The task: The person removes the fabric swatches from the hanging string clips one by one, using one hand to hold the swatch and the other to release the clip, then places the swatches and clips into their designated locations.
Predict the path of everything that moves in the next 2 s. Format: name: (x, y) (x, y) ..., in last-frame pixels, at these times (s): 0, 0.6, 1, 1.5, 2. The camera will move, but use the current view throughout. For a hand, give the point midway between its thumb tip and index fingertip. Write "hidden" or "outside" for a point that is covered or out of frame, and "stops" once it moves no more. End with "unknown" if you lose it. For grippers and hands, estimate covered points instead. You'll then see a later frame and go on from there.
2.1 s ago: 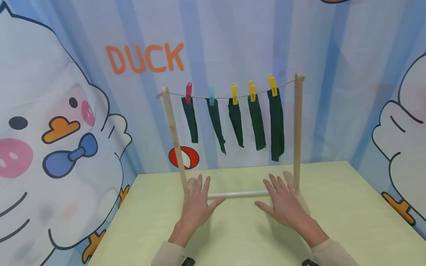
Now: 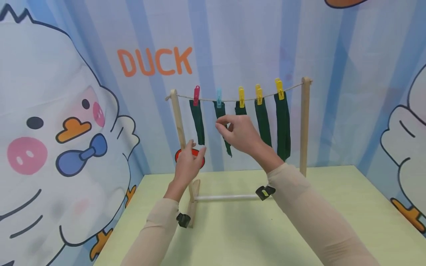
left hand: (200, 142) (200, 138) (201, 134) stops
right hand: (215, 126) (209, 114) (202, 97) (195, 91) (198, 89)

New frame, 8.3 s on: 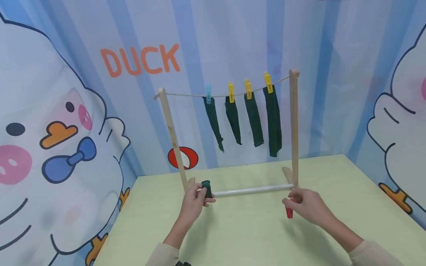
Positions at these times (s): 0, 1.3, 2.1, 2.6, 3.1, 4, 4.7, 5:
red clothespin: (290, 210) (315, 239) (315, 240) (314, 239) (314, 239) (314, 238) stops
short green fabric swatch: (206, 188) (208, 226) (202, 230) stops
left hand: (207, 184) (208, 223) (201, 225) (200, 225) (199, 225) (198, 226) (199, 226) (199, 210)
right hand: (279, 195) (300, 223) (300, 224) (299, 222) (300, 221) (300, 221) (299, 220) (299, 205)

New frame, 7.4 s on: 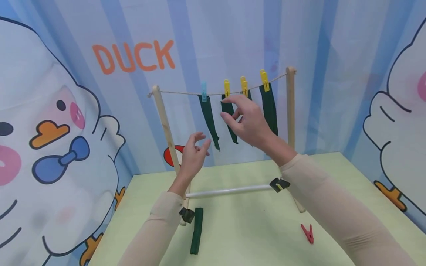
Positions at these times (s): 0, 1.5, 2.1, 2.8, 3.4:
left hand: (207, 135) (209, 127) (213, 131) (214, 136) (214, 137)
right hand: (221, 110) (200, 88) (201, 87) (199, 89) (198, 91)

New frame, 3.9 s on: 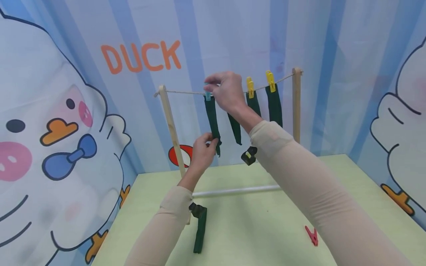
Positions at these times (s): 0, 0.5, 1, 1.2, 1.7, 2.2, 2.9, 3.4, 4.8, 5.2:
light blue clothespin: (208, 93) (207, 89) (207, 87) (210, 90) (233, 103) (269, 127) (302, 190) (316, 214) (322, 231) (322, 231)
tapered green fabric swatch: (213, 124) (215, 141) (214, 144) (213, 145) (212, 149) (214, 159) (212, 176) (214, 190) (213, 222) (212, 229)
left hand: (218, 138) (217, 141) (216, 144) (215, 145) (214, 149) (216, 158) (214, 173) (215, 184) (213, 217) (211, 228)
right hand: (204, 89) (204, 84) (204, 84) (207, 87) (230, 101) (262, 123) (290, 180) (305, 204) (309, 217) (308, 217)

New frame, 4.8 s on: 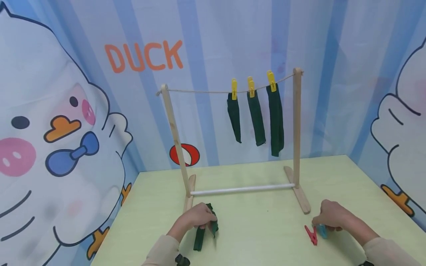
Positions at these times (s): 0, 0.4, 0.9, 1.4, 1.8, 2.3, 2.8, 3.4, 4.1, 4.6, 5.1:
tapered green fabric swatch: (213, 221) (212, 228) stops
left hand: (214, 215) (211, 226) (213, 223) (211, 228) (210, 229) (210, 229) (210, 229) (210, 226) (214, 184) (215, 159) (220, 146)
right hand: (309, 216) (308, 217) (309, 217) (309, 216) (310, 215) (313, 217) (311, 216) (313, 212) (298, 184) (286, 161) (266, 137)

